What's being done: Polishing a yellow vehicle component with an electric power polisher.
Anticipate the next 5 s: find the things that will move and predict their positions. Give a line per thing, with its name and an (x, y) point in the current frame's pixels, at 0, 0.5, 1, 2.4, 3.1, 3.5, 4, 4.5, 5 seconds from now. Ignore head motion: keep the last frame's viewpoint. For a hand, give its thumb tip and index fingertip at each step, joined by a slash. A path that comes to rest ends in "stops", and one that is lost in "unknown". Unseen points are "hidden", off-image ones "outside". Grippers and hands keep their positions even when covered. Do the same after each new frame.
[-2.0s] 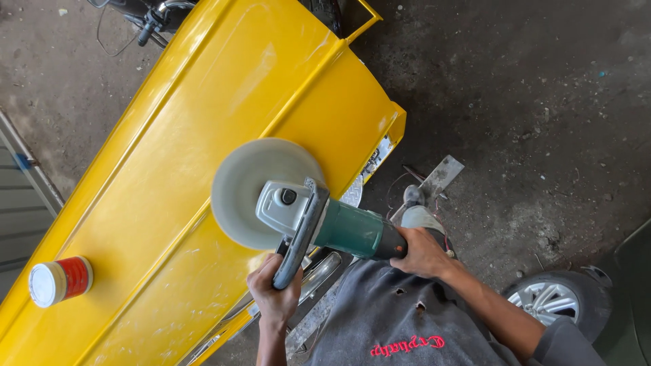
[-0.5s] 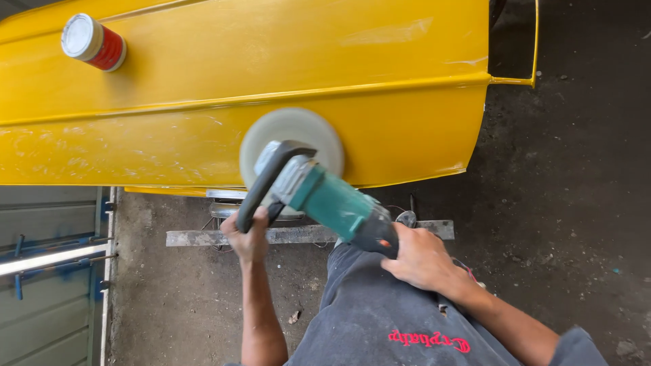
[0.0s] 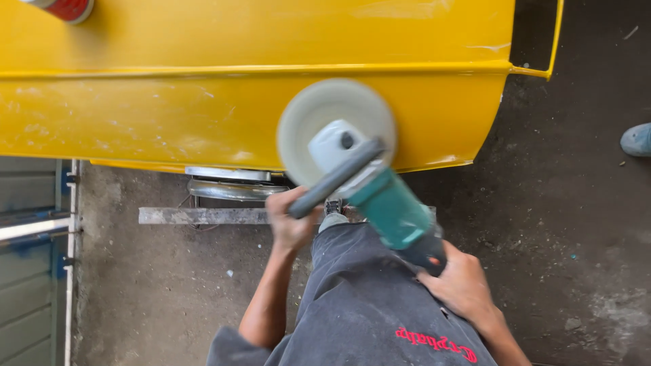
teal electric polisher with white pad: (368, 181) (434, 201) (371, 183) (628, 203) (460, 174) (368, 167) (400, 169) (543, 179) (564, 189)
left hand: (321, 202)/(316, 196) (391, 207)/(380, 199) (322, 196)/(304, 196) (619, 177)/(608, 169) (413, 161)/(413, 155) (326, 164)/(323, 161) (353, 161)/(345, 165) (526, 157)/(512, 152) (571, 174)/(553, 167)
right hand: (421, 273)/(431, 246) (425, 297)/(434, 293) (390, 265)/(404, 254) (599, 333)/(600, 325) (478, 294)/(484, 286) (399, 267)/(410, 261) (415, 270)/(424, 254) (488, 276)/(495, 273) (490, 273)/(495, 270)

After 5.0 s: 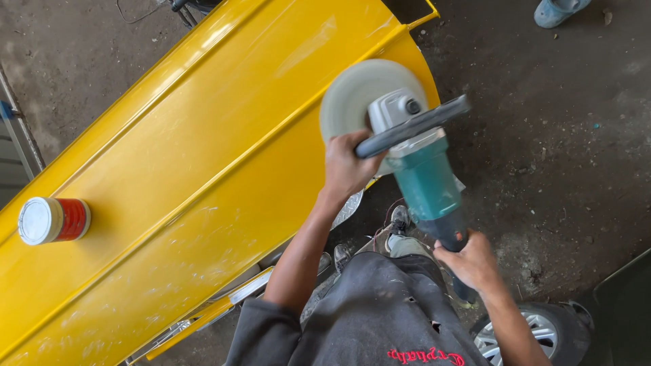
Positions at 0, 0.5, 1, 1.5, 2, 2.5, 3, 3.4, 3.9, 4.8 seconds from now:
teal electric polisher with white pad: (412, 150) (319, 210) (351, 207) (421, 181) (362, 221) (271, 267) (322, 250) (281, 247) (267, 247) (307, 234)
left hand: (384, 147)/(372, 150) (283, 244)/(273, 253) (317, 232)/(307, 251) (390, 199)/(387, 190) (341, 270)/(336, 260) (234, 309)/(227, 327) (272, 274)/(272, 272) (228, 268)/(233, 261) (218, 254)/(224, 251) (259, 252)/(259, 259)
right hand: (437, 249)/(441, 242) (385, 268)/(388, 246) (408, 269)/(412, 248) (455, 264)/(460, 259) (398, 286)/(402, 278) (331, 307)/(337, 293) (392, 326)/(402, 314) (378, 316)/(384, 308) (347, 314)/(361, 307) (388, 309)/(396, 288)

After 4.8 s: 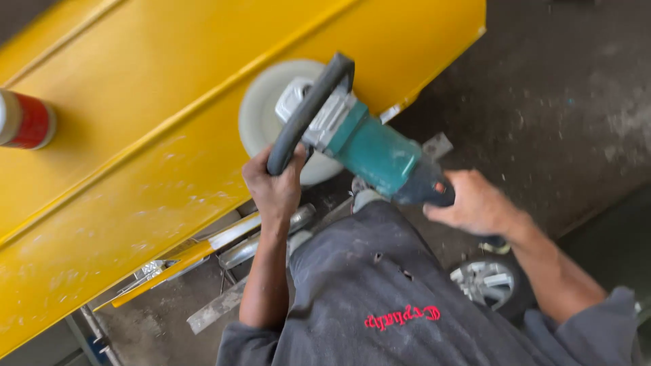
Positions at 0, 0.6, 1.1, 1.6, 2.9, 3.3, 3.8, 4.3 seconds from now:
teal electric polisher with white pad: (346, 132) (386, 131) (433, 133) (527, 52) outside outside outside (557, 97)
left hand: (296, 146)/(293, 159) (348, 160)/(340, 174) (414, 161)/(411, 177) (518, 97)/(512, 109) (641, 26)/(630, 34) outside outside/(650, 51) (561, 119)/(535, 138)
right hand: (427, 211)/(431, 193) (467, 206)/(472, 190) (522, 191)/(508, 172) (532, 165)/(532, 165) (555, 164)/(548, 166) (564, 186)/(557, 188) (556, 167)/(550, 169) (537, 232)/(529, 225)

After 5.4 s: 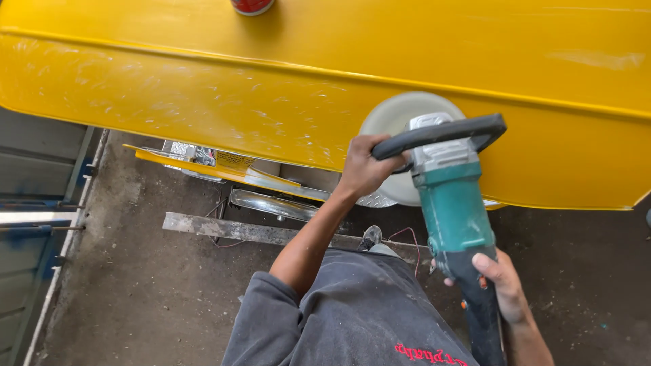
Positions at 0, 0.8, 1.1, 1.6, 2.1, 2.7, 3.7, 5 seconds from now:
teal electric polisher with white pad: (448, 188) (405, 146) (393, 139) (413, 151) (417, 164) (399, 143) (485, 155) (433, 142)
left hand: (405, 156)/(399, 156) (352, 111)/(350, 116) (337, 110)/(330, 122) (358, 113)/(352, 125) (378, 136)/(373, 138) (353, 126)/(349, 135) (470, 125)/(441, 130) (395, 127)/(384, 130)
right hand: (477, 260)/(447, 251) (441, 197)/(414, 204) (428, 188)/(407, 195) (450, 203)/(422, 209) (446, 227)/(427, 220) (411, 238)/(465, 182) (453, 246)/(511, 221) (434, 242)/(479, 199)

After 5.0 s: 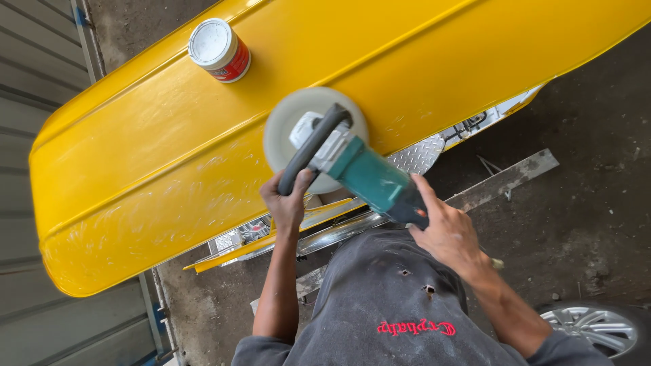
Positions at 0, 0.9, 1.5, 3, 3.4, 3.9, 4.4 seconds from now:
teal electric polisher with white pad: (344, 157) (367, 143) (327, 181) (288, 199) (335, 179) (350, 166) (287, 189)
left hand: (304, 171)/(301, 175) (341, 163)/(343, 164) (298, 196)/(298, 199) (265, 226)/(248, 234) (323, 220)/(295, 221) (336, 208)/(309, 210) (272, 228)/(248, 234)
right hand: (410, 230)/(415, 173) (460, 191)/(445, 132) (409, 236)/(400, 181) (346, 254)/(350, 207) (368, 239)/(386, 201) (382, 230)/(403, 192) (340, 241)/(347, 197)

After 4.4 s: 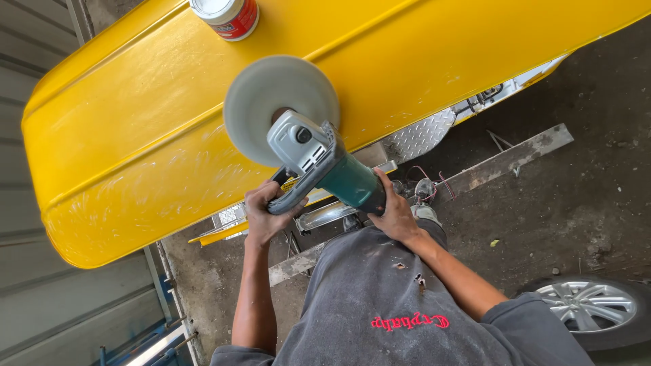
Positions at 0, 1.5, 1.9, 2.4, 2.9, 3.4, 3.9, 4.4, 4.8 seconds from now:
teal electric polisher with white pad: (317, 159) (419, 115) (452, 116) (437, 130) (339, 163) (325, 169) (401, 142) (462, 116) (381, 136)
left hand: (305, 199)/(279, 205) (415, 157)/(393, 160) (455, 152)/(431, 161) (431, 178)/(415, 186) (323, 208)/(308, 223) (318, 209)/(303, 223) (400, 181)/(390, 195) (449, 178)/(447, 165) (365, 196)/(359, 190)
right hand: (369, 214)/(379, 168) (444, 183)/(470, 141) (454, 191)/(486, 156) (439, 196)/(456, 177) (378, 212)/(388, 191) (376, 212)/(390, 176) (427, 203)/(452, 167) (463, 195)/(497, 162) (412, 205)/(439, 167)

